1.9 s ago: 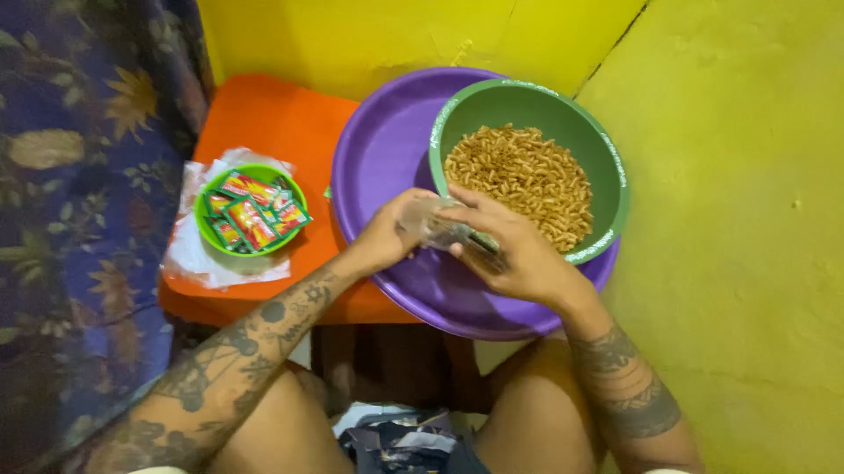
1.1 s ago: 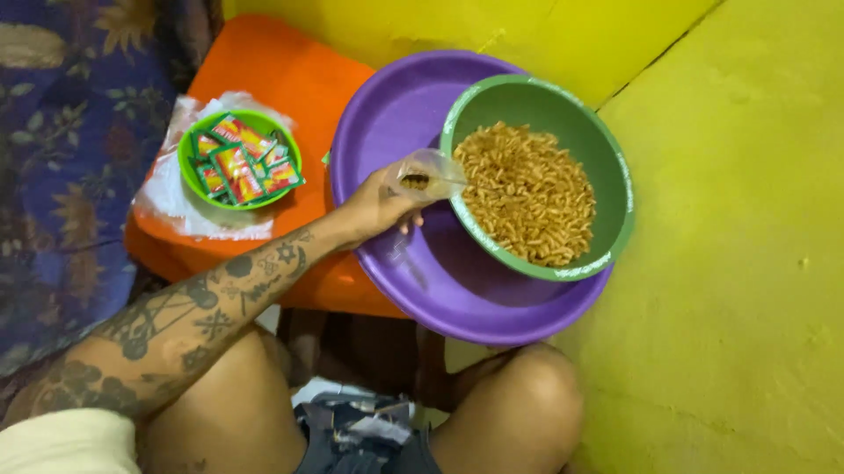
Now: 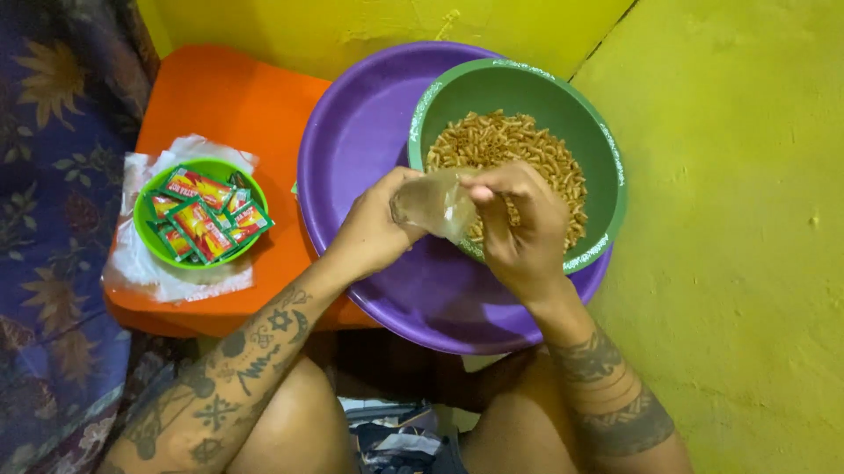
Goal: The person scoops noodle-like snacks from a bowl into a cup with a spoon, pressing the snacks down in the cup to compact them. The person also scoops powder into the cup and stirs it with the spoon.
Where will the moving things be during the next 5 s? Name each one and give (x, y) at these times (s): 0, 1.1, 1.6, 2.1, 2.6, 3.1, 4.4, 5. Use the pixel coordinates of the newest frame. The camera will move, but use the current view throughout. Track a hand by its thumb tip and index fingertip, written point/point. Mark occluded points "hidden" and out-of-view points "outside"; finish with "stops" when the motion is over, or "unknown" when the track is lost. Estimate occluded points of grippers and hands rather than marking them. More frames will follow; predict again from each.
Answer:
small clear plastic cup-like bag: (430, 205) (407, 207) (415, 199) (415, 196) (415, 198) (422, 203) stops
metal spoon: (472, 192) (460, 215) (461, 208) (541, 148) (512, 164) (511, 176) (453, 213) (459, 214)
left hand: (431, 219)/(428, 179) (415, 234)/(411, 198) (432, 231)/(420, 198) (422, 224)/(411, 195) (417, 225)/(411, 194) (417, 229)/(412, 198) (413, 234)/(411, 205) (412, 237)/(411, 204)
right hand: (474, 181)/(465, 177) (442, 217)/(436, 211) (454, 216)/(448, 210) (580, 143)/(554, 139) (531, 153)/(517, 161) (533, 164)/(513, 174) (459, 207)/(449, 207) (461, 212)/(450, 204)

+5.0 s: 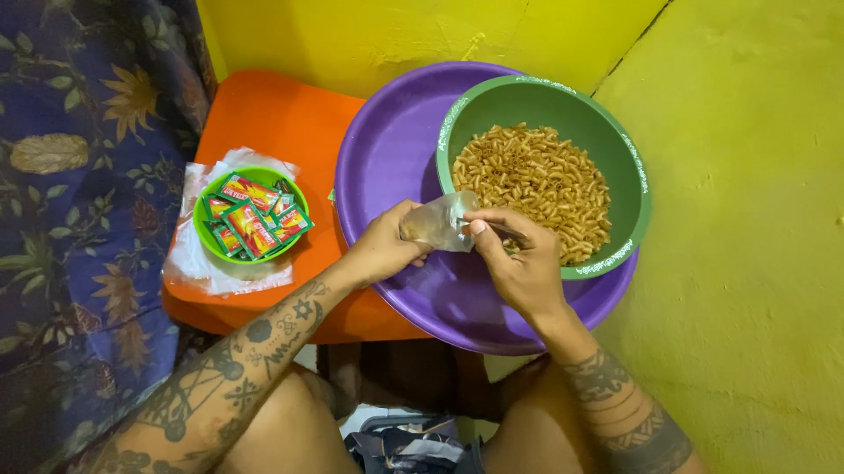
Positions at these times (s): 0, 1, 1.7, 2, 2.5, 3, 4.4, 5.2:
metal spoon: (472, 225) (475, 232) (477, 233) (478, 236) (477, 240) (488, 237) (485, 231) (478, 235)
right hand: (474, 223)/(463, 216) (463, 232)/(454, 227) (468, 234)/(451, 227) (467, 242)/(453, 233) (463, 242)/(448, 232) (476, 240)/(463, 228) (474, 228)/(460, 218) (469, 235)/(456, 223)

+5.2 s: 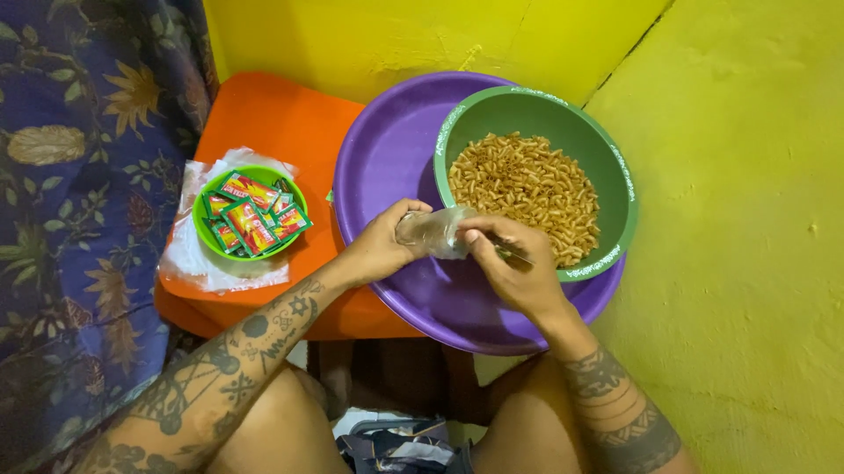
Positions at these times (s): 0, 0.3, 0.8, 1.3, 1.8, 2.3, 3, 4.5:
small clear plastic cup-like bag: (434, 233) (439, 231) (442, 232) (438, 242) (438, 253) (443, 257) (436, 250) (441, 248)
metal spoon: (479, 237) (483, 231) (483, 232) (474, 242) (475, 246) (483, 243) (475, 254) (474, 245)
left hand: (434, 253)/(433, 211) (427, 255)/(435, 212) (426, 258)/(434, 213) (428, 269)/(437, 219) (426, 267)/(440, 221) (427, 279)/(439, 243) (434, 268)/(435, 242) (439, 269)/(438, 234)
right hand: (470, 236)/(457, 225) (469, 229)/(472, 225) (471, 230)/(474, 226) (462, 243)/(464, 236) (456, 246)/(453, 247) (462, 240)/(453, 244) (457, 250)/(444, 246) (464, 244)/(453, 241)

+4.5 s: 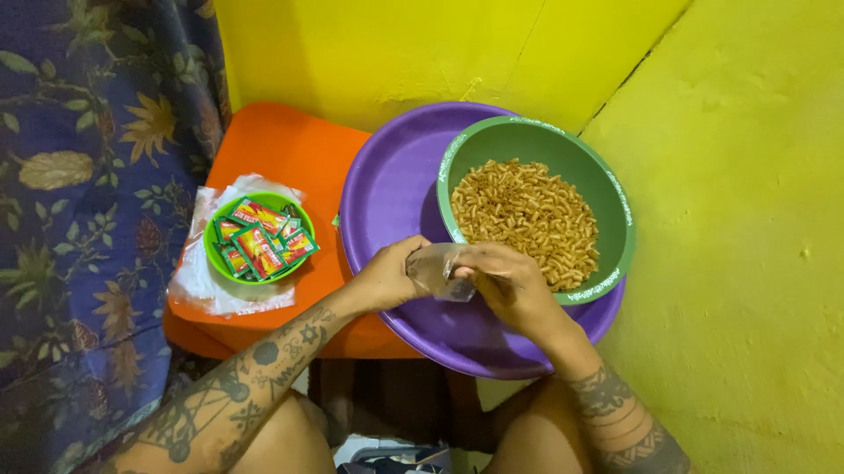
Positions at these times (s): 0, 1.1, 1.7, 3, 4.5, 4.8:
small clear plastic cup-like bag: (439, 271) (446, 272) (414, 222) (445, 250) (437, 270) (432, 271)
metal spoon: (472, 270) (481, 265) (556, 203) (521, 231) (468, 282) (459, 286)
left hand: (437, 292)/(436, 258) (445, 311)/(448, 260) (434, 268)/(427, 232) (435, 285)/(428, 256) (427, 291)/(438, 252) (428, 290)/(438, 252)
right hand: (463, 268)/(452, 266) (469, 253)/(455, 257) (571, 195)/(548, 192) (514, 222)/(501, 252) (464, 279)/(450, 279) (449, 286)/(437, 288)

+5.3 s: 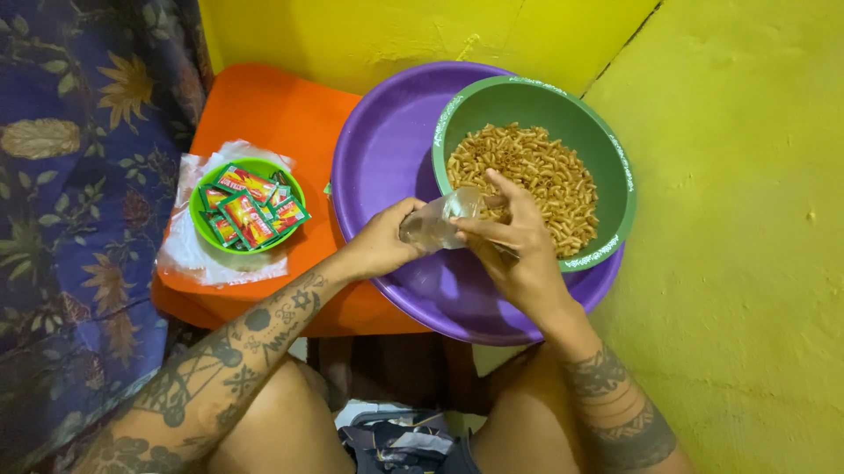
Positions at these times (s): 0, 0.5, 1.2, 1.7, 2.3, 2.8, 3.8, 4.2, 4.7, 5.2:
small clear plastic cup-like bag: (440, 221) (446, 221) (434, 223) (436, 232) (426, 231) (431, 232) (435, 243) (432, 243) (427, 230) (428, 231)
metal spoon: (477, 237) (485, 225) (500, 221) (481, 229) (463, 238) (467, 239) (473, 251) (470, 243) stops
left hand: (430, 252)/(435, 217) (431, 214)/(445, 193) (415, 189)/(426, 207) (424, 195)/(433, 210) (423, 194)/(427, 205) (427, 199)/(429, 209) (428, 202)/(436, 214) (427, 200)/(433, 214) (420, 188)/(428, 202) (420, 189)/(429, 203)
right hand: (463, 231)/(453, 221) (474, 223)/(465, 217) (475, 218)/(464, 215) (458, 227)/(447, 222) (442, 236)/(431, 229) (449, 236)/(435, 232) (457, 244)/(454, 254) (460, 246)/(446, 259) (452, 241)/(447, 230) (453, 237)/(446, 233)

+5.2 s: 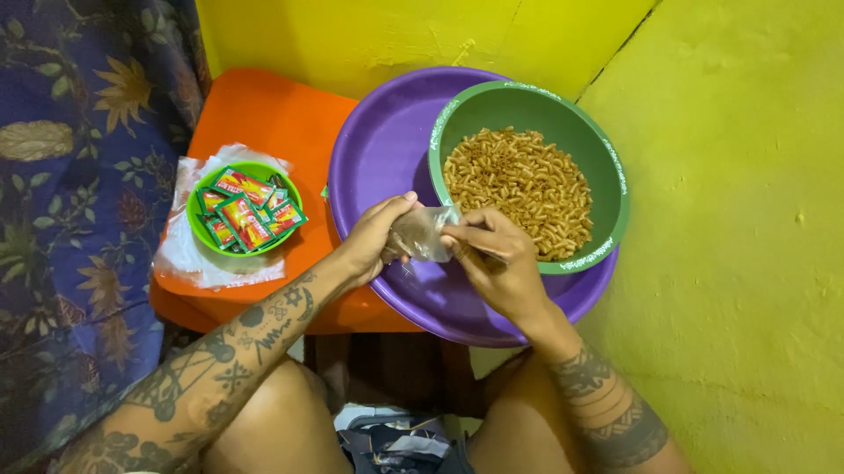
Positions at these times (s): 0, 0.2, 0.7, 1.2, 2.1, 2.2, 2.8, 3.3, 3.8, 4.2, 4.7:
small clear plastic cup-like bag: (422, 233) (412, 234) (419, 237) (422, 236) (423, 240) (423, 240) (420, 240) (424, 241) (424, 243) (424, 223) (411, 215)
metal spoon: (464, 245) (457, 243) (464, 243) (461, 241) (461, 244) (461, 244) (455, 245) (462, 238) (460, 242) (502, 214) (514, 195)
left hand: (414, 192)/(423, 205) (406, 188)/(421, 204) (415, 190)/(431, 208) (416, 190)/(432, 208) (405, 183)/(434, 210) (403, 184)/(432, 211) (405, 184)/(437, 209) (410, 188)/(442, 212) (421, 193)/(435, 211) (410, 183)/(422, 202) (362, 164)/(409, 198)
right hand: (446, 239)/(440, 234) (437, 244)/(431, 238) (446, 237)/(442, 240) (451, 238)/(446, 243) (448, 241)/(447, 253) (448, 242)/(447, 255) (448, 244)/(445, 258) (448, 240)/(448, 244) (446, 238)/(438, 245) (495, 207)/(480, 199) (512, 192)/(517, 203)

